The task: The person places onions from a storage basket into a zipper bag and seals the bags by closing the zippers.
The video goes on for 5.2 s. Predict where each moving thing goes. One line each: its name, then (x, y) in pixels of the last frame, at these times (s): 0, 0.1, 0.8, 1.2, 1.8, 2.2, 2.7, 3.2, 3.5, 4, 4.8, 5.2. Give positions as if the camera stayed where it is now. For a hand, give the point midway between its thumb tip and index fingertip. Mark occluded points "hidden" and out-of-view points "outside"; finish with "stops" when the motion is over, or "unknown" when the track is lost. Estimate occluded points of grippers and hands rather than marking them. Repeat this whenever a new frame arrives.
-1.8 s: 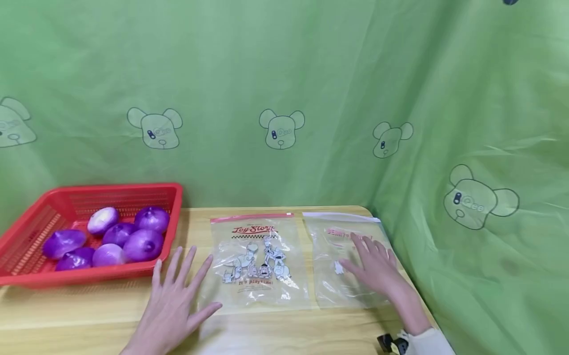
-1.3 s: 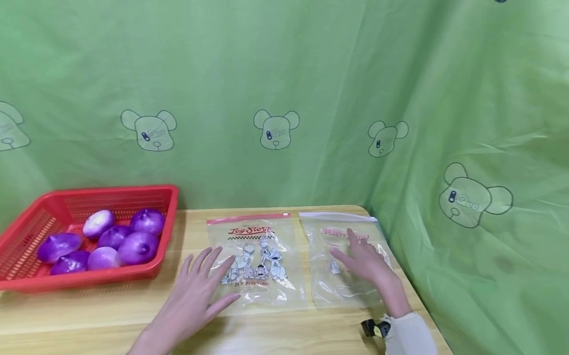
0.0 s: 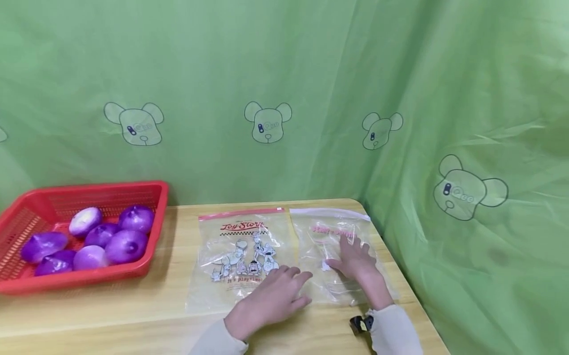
clear zipper bag with lavender zip: (336, 252) (336, 253) (335, 243) (334, 245) (317, 247) (311, 240) (310, 222) (291, 218) (276, 219) (264, 238) (269, 234) (273, 244)
left hand: (325, 283) (327, 289) (320, 268) (292, 238) (294, 246) (310, 251) (309, 245) (293, 243) (279, 249) (258, 255) (240, 251) (249, 240)
right hand: (348, 246) (348, 245) (352, 228) (342, 227) (328, 241) (317, 240) (315, 249) (300, 230) (285, 237) (286, 245) (334, 223) (324, 228)

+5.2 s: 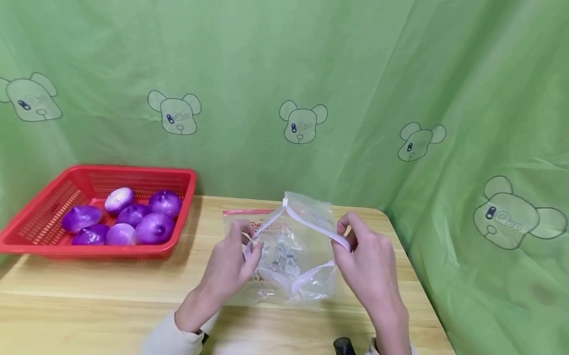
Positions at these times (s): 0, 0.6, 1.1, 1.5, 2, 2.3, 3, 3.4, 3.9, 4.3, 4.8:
clear zipper bag with lavender zip: (297, 247) (290, 253) (288, 253) (289, 251) (278, 251) (276, 249) (270, 225) (275, 222) stops
left hand: (273, 239) (278, 251) (276, 257) (272, 258) (263, 255) (262, 256) (251, 229) (212, 211) (182, 211) (177, 217) (177, 218)
right hand: (353, 236) (321, 250) (331, 235) (336, 233) (305, 238) (298, 247) (292, 223) (295, 221) stops

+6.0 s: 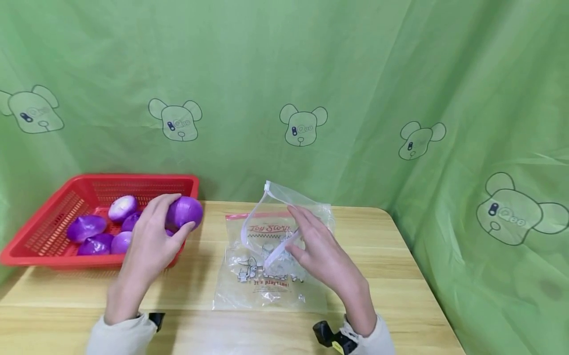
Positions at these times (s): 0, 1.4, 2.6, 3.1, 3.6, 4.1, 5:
clear zipper bag with lavender zip: (284, 226) (281, 228) (283, 230) (286, 230) (287, 223) (294, 224) (300, 230)
purple onion: (185, 213) (253, 234) (281, 240) (290, 241) (292, 235) hidden hidden
left hand: (202, 209) (270, 231) (268, 229) (269, 238) (261, 233) (221, 226) (194, 211)
right hand: (302, 226) (289, 231) (293, 228) (307, 223) (310, 221) (311, 221) (315, 226)

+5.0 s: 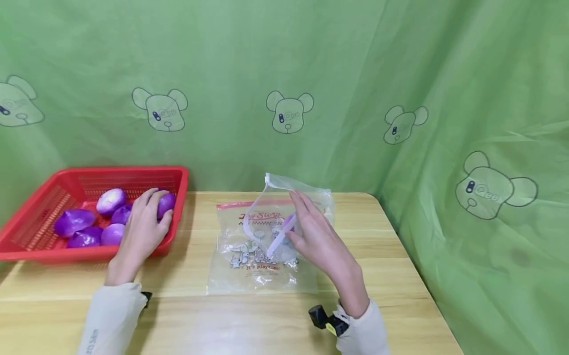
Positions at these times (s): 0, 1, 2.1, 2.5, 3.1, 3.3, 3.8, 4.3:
clear zipper bag with lavender zip: (288, 215) (296, 216) (305, 210) stops
purple onion: (161, 204) (159, 204) (157, 207) (162, 212) (162, 215) (161, 217) (159, 209) (161, 214)

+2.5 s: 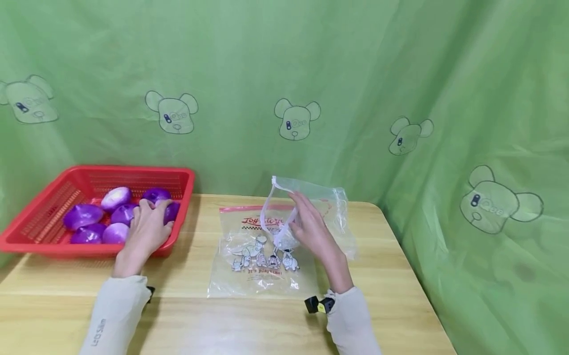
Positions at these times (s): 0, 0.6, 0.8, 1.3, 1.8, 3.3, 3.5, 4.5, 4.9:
clear zipper bag with lavender zip: (309, 216) (309, 216) (309, 215) (309, 216) (309, 217) (309, 216) (310, 216) (281, 211) (274, 211)
purple onion: (167, 211) (168, 214) (166, 216) (165, 208) (166, 213) (158, 196) (165, 191) (243, 215) (245, 217)
left hand: (190, 210) (188, 213) (186, 211) (180, 204) (187, 210) (174, 191) (182, 188) (257, 216) (258, 217)
right hand: (307, 209) (306, 208) (306, 208) (307, 209) (307, 209) (309, 208) (309, 207) (291, 209) (286, 211)

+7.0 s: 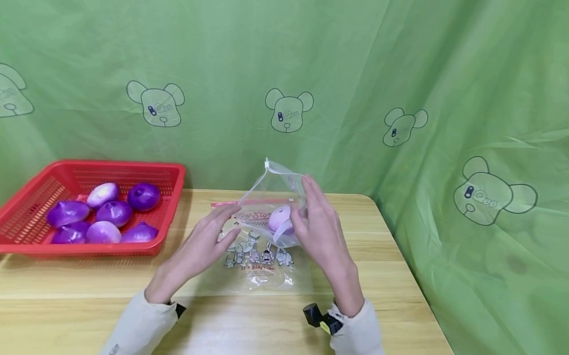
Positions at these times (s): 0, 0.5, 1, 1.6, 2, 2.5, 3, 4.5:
clear zipper bag with lavender zip: (278, 203) (280, 204) (276, 209) (277, 215) (281, 219) (285, 218) hidden (280, 215)
purple onion: (282, 219) (286, 221) (285, 226) (285, 230) (289, 233) (292, 234) hidden (288, 232)
purple onion: (140, 234) (140, 234) (141, 233) (142, 233) (142, 233) (143, 231) (143, 227) (150, 203)
left hand: (255, 216) (236, 214) (182, 211) (164, 222) (164, 224) (166, 223) (166, 216) (172, 199)
right hand: (312, 190) (308, 193) (305, 199) (306, 207) (307, 212) (309, 210) unknown

